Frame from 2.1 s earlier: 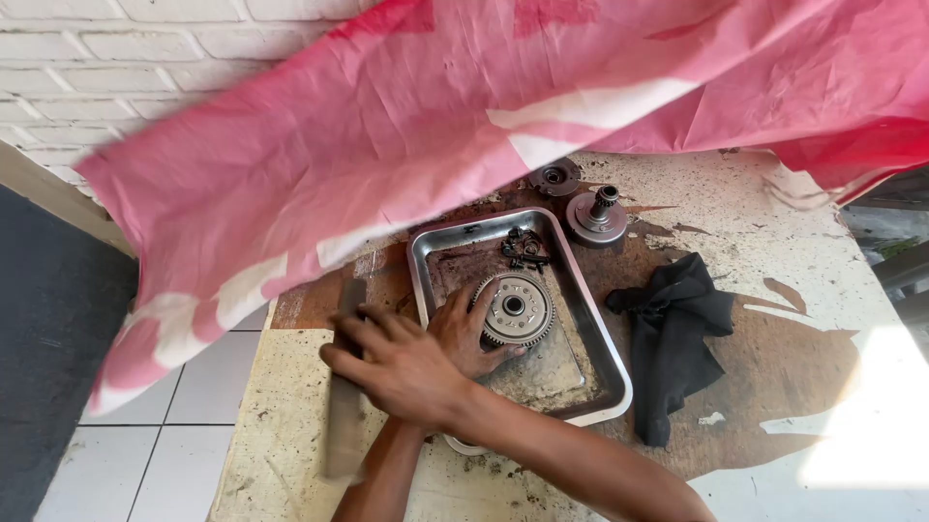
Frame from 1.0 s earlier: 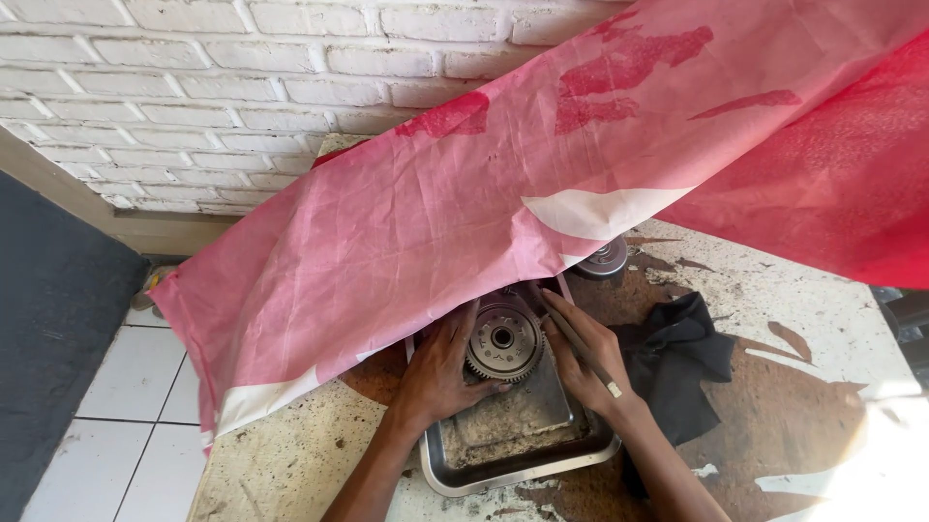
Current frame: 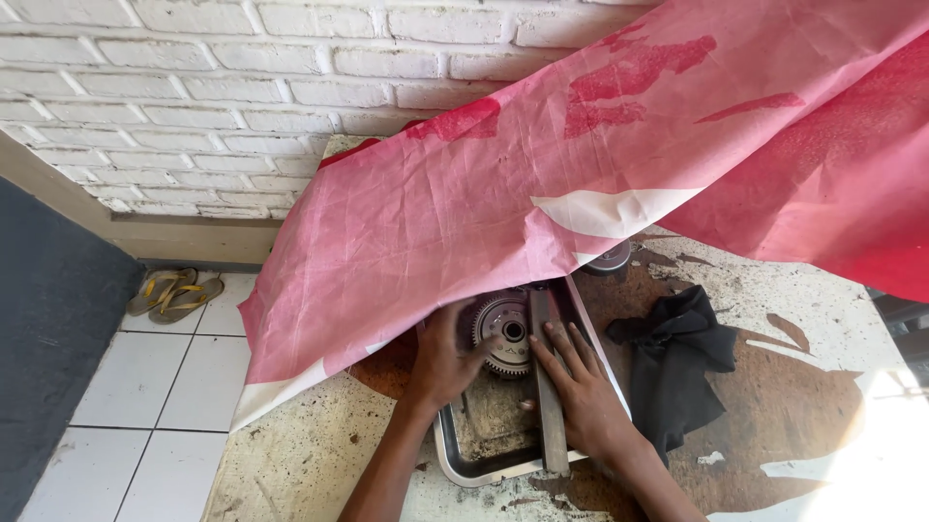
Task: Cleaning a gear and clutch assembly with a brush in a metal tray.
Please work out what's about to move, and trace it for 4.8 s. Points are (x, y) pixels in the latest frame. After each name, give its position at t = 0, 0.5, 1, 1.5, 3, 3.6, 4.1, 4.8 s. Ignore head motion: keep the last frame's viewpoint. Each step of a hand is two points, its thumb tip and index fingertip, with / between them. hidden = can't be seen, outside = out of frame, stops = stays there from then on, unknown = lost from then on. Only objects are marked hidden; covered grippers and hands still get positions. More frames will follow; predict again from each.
long flat metal file: (547, 381) (551, 382) (553, 384) (548, 386) (533, 373) (529, 386) (558, 413) (563, 375)
pink and white banner: (573, 181) (615, 143) (629, 136) (625, 140) stops
left hand: (496, 338)/(473, 294) (410, 237)/(402, 202) (405, 186)/(401, 188) (334, 276)/(309, 268) (514, 371)/(483, 302) (517, 384)/(497, 306) stops
right hand: (520, 404)/(531, 337) (521, 409)/(533, 339) (521, 414)/(533, 344) (517, 418)/(528, 346) (525, 382)/(532, 326) (514, 390)/(547, 334) (542, 400)/(549, 356) (539, 340)/(545, 309)

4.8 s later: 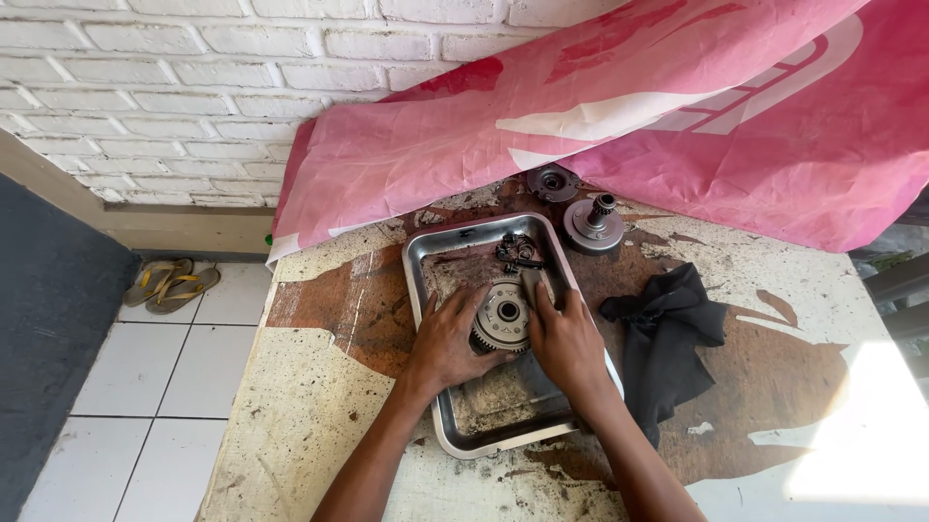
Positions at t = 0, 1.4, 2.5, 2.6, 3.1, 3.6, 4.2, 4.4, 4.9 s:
long flat metal file: (557, 348) (553, 392) (547, 382) (548, 382) (550, 383) (536, 343) (540, 339) (549, 376) (567, 333)
right hand: (534, 314)/(539, 285) (522, 347)/(528, 318) (523, 333)/(534, 306) (524, 332)/(533, 306) (522, 337)/(527, 310) (509, 304)/(515, 277) (511, 299)/(515, 271) (518, 340)/(523, 308) (537, 290)/(544, 262)

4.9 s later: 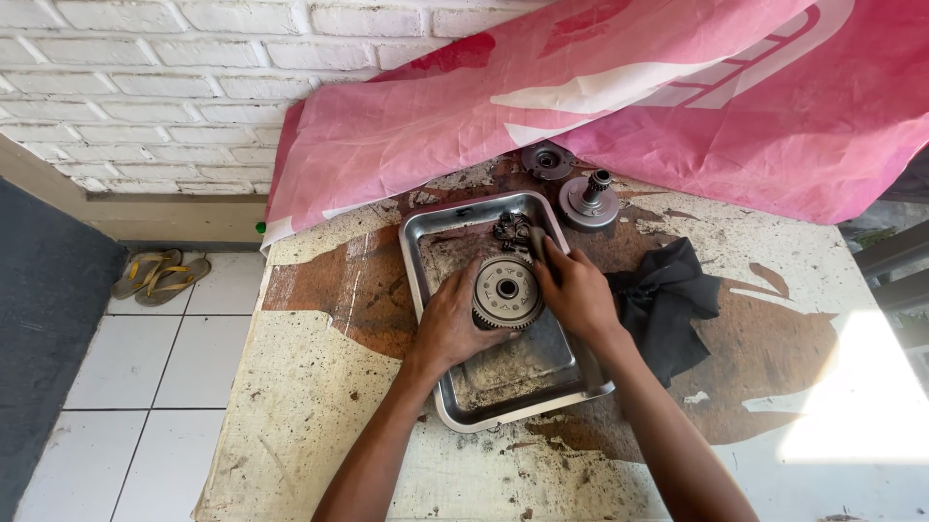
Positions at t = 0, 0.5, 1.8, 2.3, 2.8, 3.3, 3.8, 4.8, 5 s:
long flat metal file: (568, 312) (547, 339) (541, 326) (546, 331) (550, 352) (553, 358) (550, 356) (548, 363) (542, 333)
right hand: (538, 269)/(544, 242) (516, 294)/(525, 269) (513, 284)/(519, 262) (515, 291)/(521, 268) (513, 303)/(521, 277) (523, 311)/(530, 288) (517, 312)/(527, 288) (518, 317)/(529, 285) (510, 291)/(523, 264)

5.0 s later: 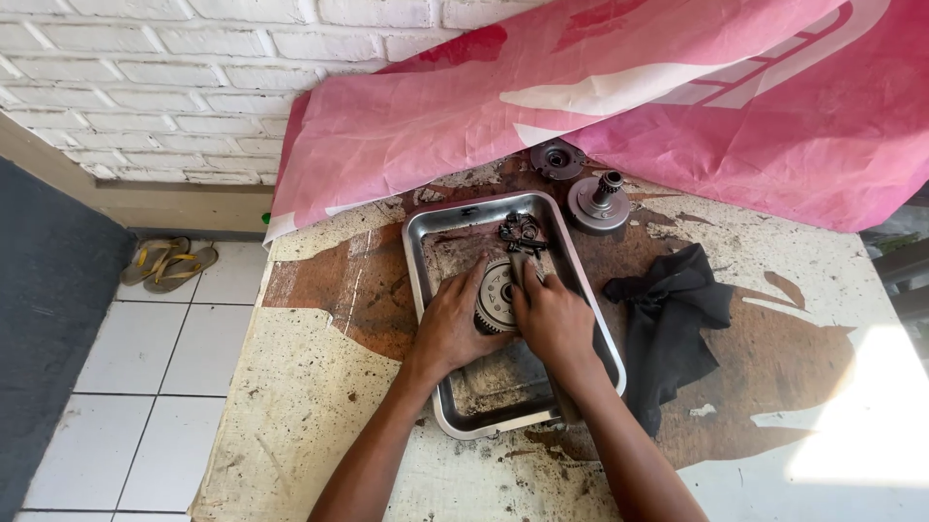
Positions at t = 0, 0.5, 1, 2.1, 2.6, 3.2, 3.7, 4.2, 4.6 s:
long flat metal file: (546, 336) (538, 330) (535, 329) (542, 333) (550, 344) (548, 332) (558, 360) (557, 358) (543, 319)
left hand: (513, 338)/(484, 256) (509, 338)/(482, 257) (507, 338)/(486, 258) (513, 339)/(479, 271) stops
right hand: (515, 292)/(529, 264) (510, 279)/(524, 252) (511, 281)/(527, 257) (515, 288)/(528, 262) (520, 299)/(530, 271) (516, 286)/(528, 264) (528, 310)/(537, 282) (531, 315)/(537, 290) (519, 281)/(529, 254)

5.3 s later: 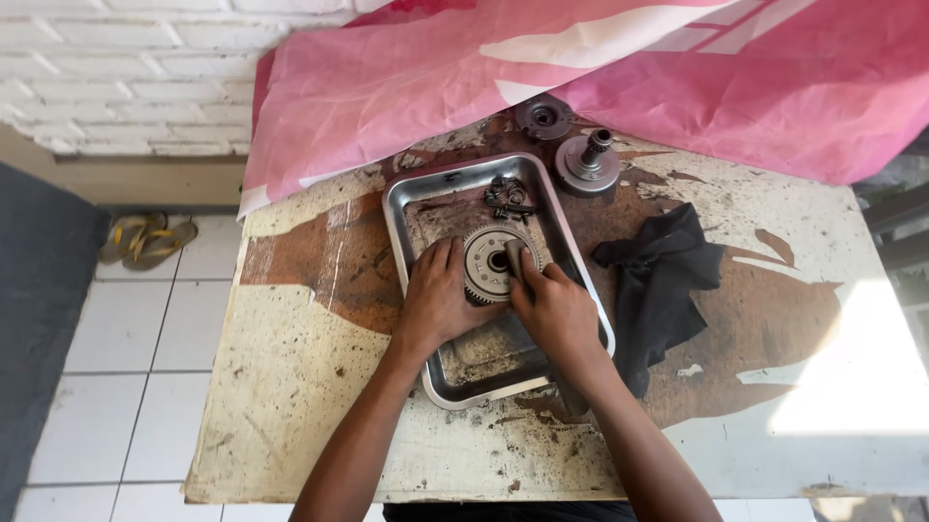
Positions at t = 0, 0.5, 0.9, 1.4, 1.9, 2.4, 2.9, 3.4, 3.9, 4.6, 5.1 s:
long flat metal file: (546, 328) (543, 321) (529, 282) (535, 295) (535, 305) (542, 315) (545, 332) (545, 339) (539, 340) (537, 307) (544, 330)
right hand: (514, 289)/(522, 255) (510, 280)/(518, 249) (500, 242)/(509, 216) (502, 255)/(510, 224) (501, 264)/(509, 233) (506, 274)/(514, 245) (512, 290)/(519, 257) (513, 298)/(522, 262) (510, 296)/(520, 263) (503, 263)/(512, 235) (511, 285)/(521, 250)

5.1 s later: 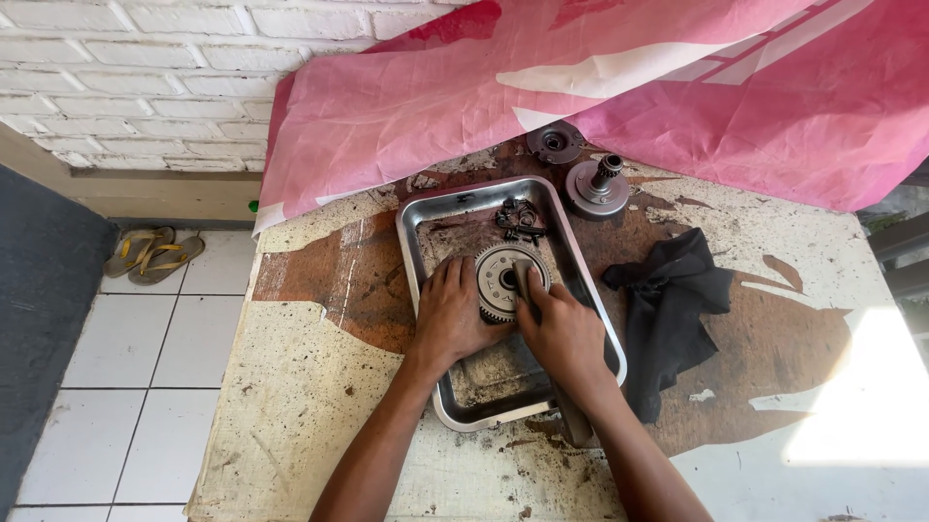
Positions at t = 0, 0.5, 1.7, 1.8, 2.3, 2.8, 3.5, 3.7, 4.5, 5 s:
long flat metal file: (552, 351) (554, 364) (547, 334) (543, 320) (542, 322) (544, 323) (544, 331) (546, 378) (538, 321) (538, 322)
right hand: (521, 305)/(532, 271) (527, 315)/(536, 284) (518, 291)/(530, 264) (517, 276)/(528, 252) (516, 277)/(527, 251) (514, 281)/(525, 252) (518, 284)/(531, 249) (522, 327)/(535, 292) (518, 270)/(529, 250) (513, 273)/(526, 247)

